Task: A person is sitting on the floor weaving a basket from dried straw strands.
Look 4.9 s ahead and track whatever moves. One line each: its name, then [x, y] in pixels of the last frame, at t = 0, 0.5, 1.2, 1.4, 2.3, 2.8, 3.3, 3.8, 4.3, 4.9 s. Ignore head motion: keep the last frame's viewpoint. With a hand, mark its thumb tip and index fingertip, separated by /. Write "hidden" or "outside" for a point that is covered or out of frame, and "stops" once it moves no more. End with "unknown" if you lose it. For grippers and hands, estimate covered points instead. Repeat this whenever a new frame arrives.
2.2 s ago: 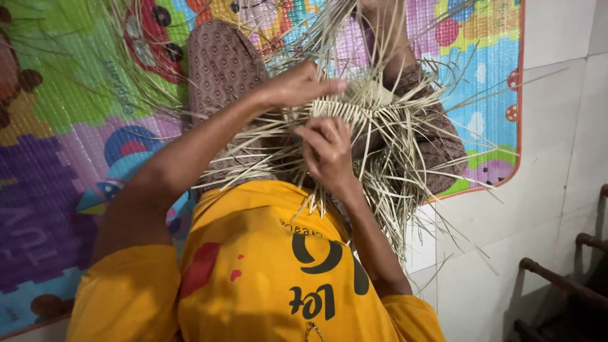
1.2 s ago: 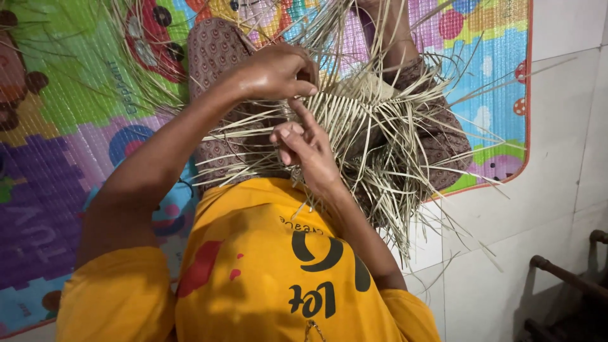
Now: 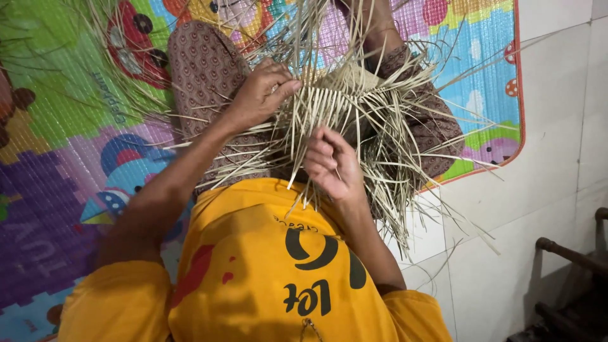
partly woven straw basket: [344, 105] [345, 103] [358, 101] [359, 103] [357, 100] [356, 100] [355, 103] [344, 104] stops
left hand: [297, 84]/[290, 95] [314, 101]/[304, 88] [340, 91]/[314, 94] [339, 93]/[309, 95] [345, 97]/[338, 84] [345, 77]/[307, 85] [342, 85]/[329, 89] [339, 72]/[310, 63] [289, 74]/[269, 24] [320, 20]/outside
right hand: [325, 130]/[324, 136] [410, 145]/[410, 134] [342, 138]/[344, 120] [316, 173]/[324, 129] [379, 146]/[400, 126] [316, 204]/[322, 168] [376, 130]/[376, 126] [277, 157]/[276, 154] [299, 196]/[294, 190] [291, 192]/[285, 186]

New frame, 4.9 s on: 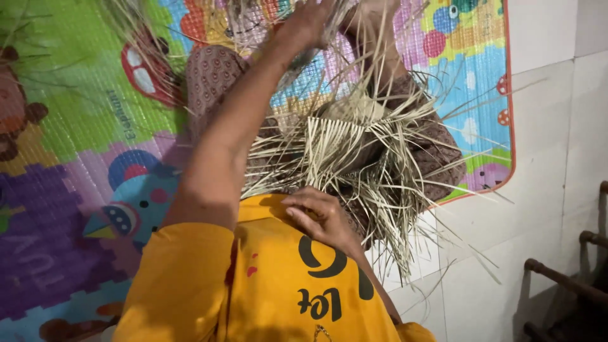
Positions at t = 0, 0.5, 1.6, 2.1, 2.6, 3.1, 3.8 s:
single dried straw strand: hidden hidden hidden hidden [287, 28] [290, 29] [280, 65]
left hand: [320, 49]/outside [262, 46]/[268, 47] [267, 53]/[266, 64] [265, 45]/[280, 51] [260, 43]/[271, 54] [284, 43]/[282, 48] [263, 79]/[265, 78]
right hand: [290, 211]/[284, 204] [276, 213]/[270, 210] [273, 211]/[268, 205] [271, 210]/[262, 202] [272, 212]/[266, 204] [274, 211]/[265, 204] [277, 201]/[267, 185]

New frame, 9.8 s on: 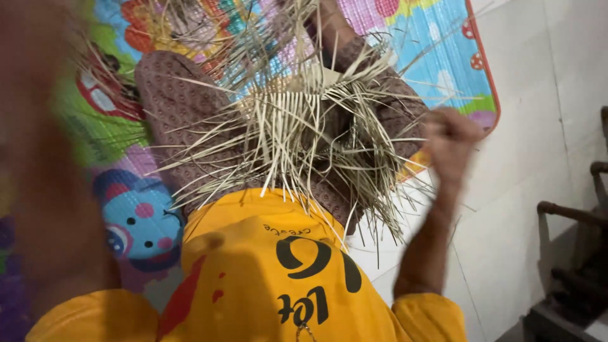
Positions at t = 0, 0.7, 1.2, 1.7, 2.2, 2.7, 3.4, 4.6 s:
single dried straw strand: hidden [393, 138] [359, 81] [341, 90] [329, 97] [315, 103] [400, 130] [367, 100]
left hand: [307, 112]/[322, 75] [317, 150]/[324, 152] [344, 76]/[358, 81] [344, 73]/[350, 59] [319, 51]/[323, 47] [271, 11]/[266, 7] [372, 143]/[380, 123] [340, 107]/[340, 100]
right hand: [428, 123]/[432, 113] [476, 82]/[464, 80] [368, 87]/[363, 68] [335, 100]/[342, 89] [338, 125]/[338, 132] [344, 168]/[350, 180] [414, 135]/[416, 131] [398, 103]/[375, 103]

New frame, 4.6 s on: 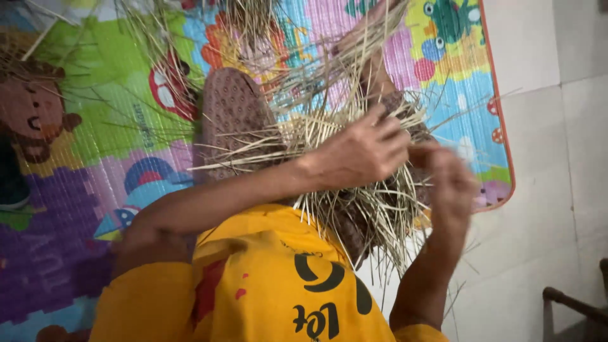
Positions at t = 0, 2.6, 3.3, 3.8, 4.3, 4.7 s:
single dried straw strand: [418, 147] [358, 143] [386, 161] [385, 153] [385, 145] [385, 138]
left hand: [392, 147]/[393, 142] [295, 109]/[287, 109] [373, 159]/[368, 155] [186, 19]/[191, 26] [294, 110]/[290, 123] [369, 141]/[362, 148]
right hand: [445, 156]/[423, 152] [404, 168]/[402, 164] [392, 173]/[385, 184] outside outside [384, 143]/[382, 135]

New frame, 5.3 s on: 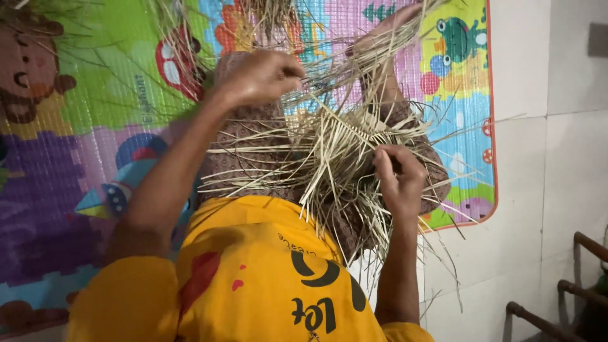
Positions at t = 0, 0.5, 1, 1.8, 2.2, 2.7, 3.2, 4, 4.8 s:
partly woven straw basket: [348, 138] [337, 131] [334, 121] [321, 123] [320, 126] [320, 130] [330, 131] [337, 122] [359, 125]
single dried straw strand: [340, 120] [323, 108] [331, 101] [319, 109] [300, 116] [286, 119] hidden hidden hidden
left hand: [295, 85]/[299, 81] [317, 117]/[322, 112] [311, 111]/[317, 113] [299, 98]/[293, 98] [268, 116]/[261, 127] [241, 120]/[244, 130] [284, 100]/[285, 94] [312, 111]/[311, 110] [319, 116]/[318, 108]
right hand: [381, 152]/[377, 150] [346, 122]/[337, 118] [348, 125]/[343, 120] [340, 120]/[341, 115] [338, 120]/[337, 115] [330, 118]/[331, 115] [335, 122]/[336, 122] [335, 123]/[338, 123] [358, 133]/[363, 134]

